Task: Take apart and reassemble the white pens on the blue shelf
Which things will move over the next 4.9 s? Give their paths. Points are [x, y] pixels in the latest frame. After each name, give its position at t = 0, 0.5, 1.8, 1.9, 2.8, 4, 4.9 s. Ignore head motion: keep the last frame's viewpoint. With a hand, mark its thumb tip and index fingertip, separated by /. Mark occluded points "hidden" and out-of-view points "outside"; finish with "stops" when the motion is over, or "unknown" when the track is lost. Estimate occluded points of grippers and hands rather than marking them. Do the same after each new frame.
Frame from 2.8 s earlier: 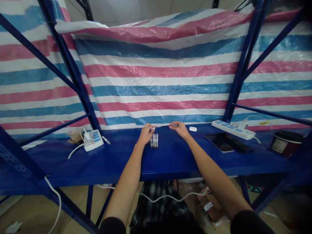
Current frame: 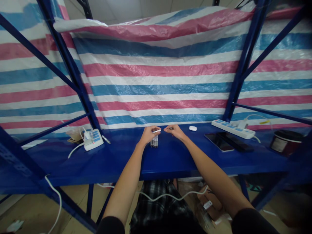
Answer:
white pen barrel: [156, 131] [155, 129] [157, 132] [157, 132] [158, 131] [157, 128] [150, 128]
left hand: [160, 132]/[161, 129] [158, 130]/[159, 128] [162, 132]/[162, 132] [162, 133]/[162, 130] [162, 133]/[162, 129] [161, 131]/[159, 124] [143, 119]/[147, 122]
right hand: [163, 129]/[165, 129] [169, 129]/[167, 125] [163, 132]/[162, 132] [163, 132]/[162, 131] [162, 132]/[162, 132] [162, 130]/[163, 132] [160, 126]/[158, 130]

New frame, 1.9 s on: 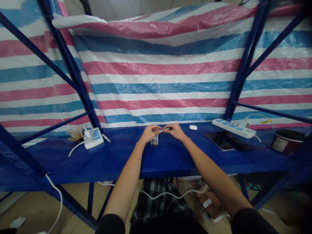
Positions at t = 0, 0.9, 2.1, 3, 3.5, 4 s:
white pen barrel: [157, 131] [158, 130] [158, 127] [150, 127] [144, 133] [146, 139]
left hand: [162, 132]/[162, 129] [162, 132]/[162, 128] [162, 130]/[160, 123] [143, 118]/[147, 121] [138, 122]/[139, 127] [149, 130]/[147, 131]

